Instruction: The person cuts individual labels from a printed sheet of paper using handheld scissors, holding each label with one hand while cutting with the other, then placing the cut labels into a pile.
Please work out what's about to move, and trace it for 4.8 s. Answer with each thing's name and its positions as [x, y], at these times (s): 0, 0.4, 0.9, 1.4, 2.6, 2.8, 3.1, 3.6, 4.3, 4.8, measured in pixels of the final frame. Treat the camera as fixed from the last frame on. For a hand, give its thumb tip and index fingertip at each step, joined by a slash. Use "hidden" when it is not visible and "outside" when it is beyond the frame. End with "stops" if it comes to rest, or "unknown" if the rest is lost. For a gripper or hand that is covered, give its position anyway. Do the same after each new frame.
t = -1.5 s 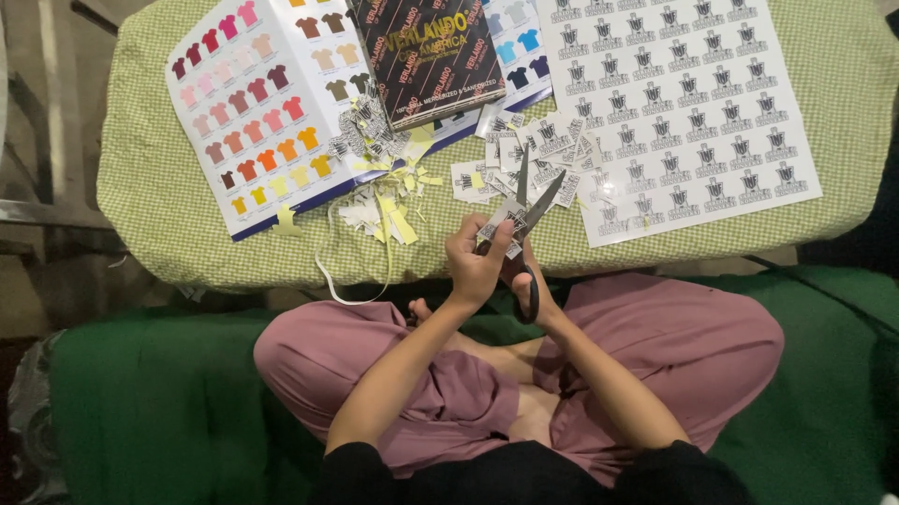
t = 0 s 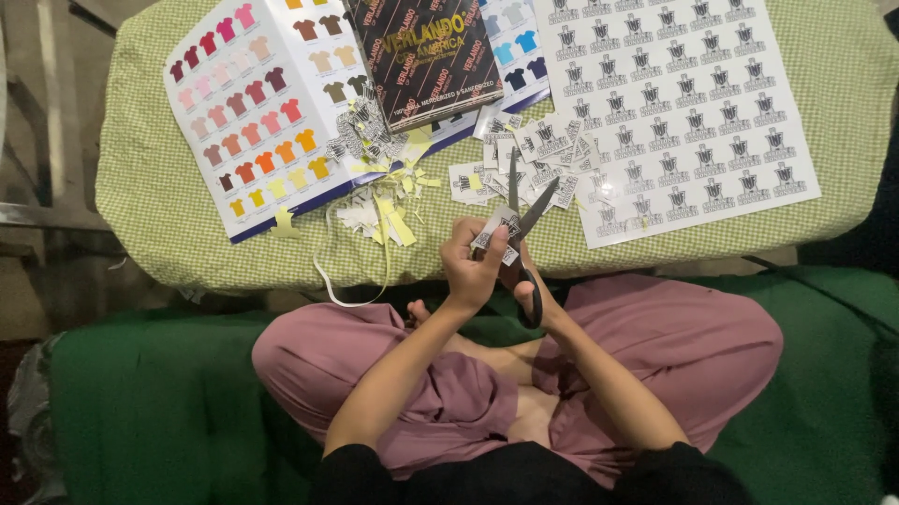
small printed paper label: [496, 231] [500, 232] [494, 232] [493, 233] [493, 234] [490, 231] [479, 216] [473, 213] [475, 223] [475, 225]
left hand: [507, 226]/[494, 244] [512, 228]/[497, 248] [502, 228]/[492, 248] [500, 226]/[489, 249] [498, 226]/[490, 248] [494, 222]/[489, 243] [495, 215]/[482, 231] [488, 210]/[478, 216] [485, 216]/[491, 250] [489, 221]/[494, 249]
right hand: [529, 292]/[509, 220] [532, 290]/[509, 220] [531, 294]/[512, 223] [520, 295]/[510, 222] [541, 296]/[502, 228] [541, 298]/[483, 244] [550, 292]/[500, 258] [540, 290]/[497, 263] [524, 299]/[481, 238] [524, 298]/[494, 229]

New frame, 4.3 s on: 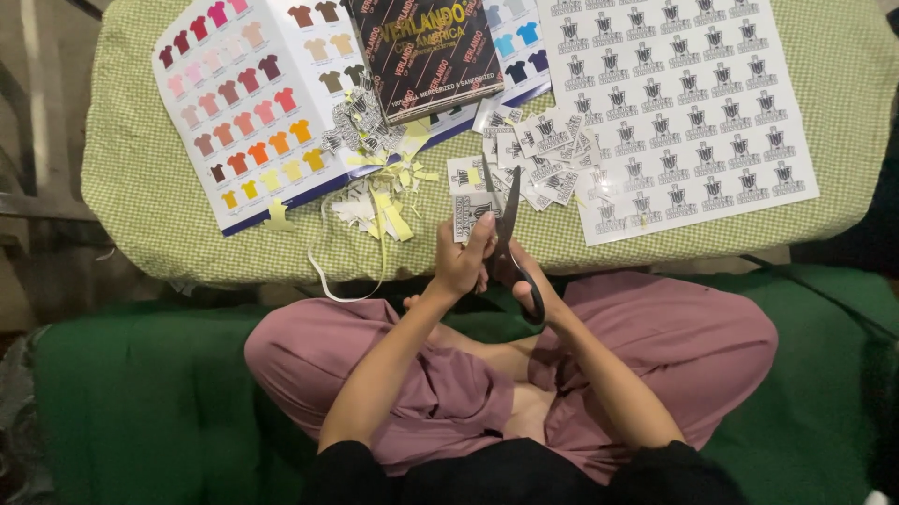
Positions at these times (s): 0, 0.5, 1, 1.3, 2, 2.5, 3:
left hand: [484, 211]/[490, 245] [488, 216]/[492, 244] [488, 212]/[490, 227] [486, 211]/[484, 221] [491, 224]/[476, 222] [494, 219]/[487, 222] [484, 225]/[484, 219]
right hand: [522, 295]/[479, 233] [522, 294]/[492, 223] [516, 295]/[486, 229] [522, 293]/[487, 236] [519, 295]/[486, 236] [531, 289]/[490, 228] [519, 294]/[480, 265]

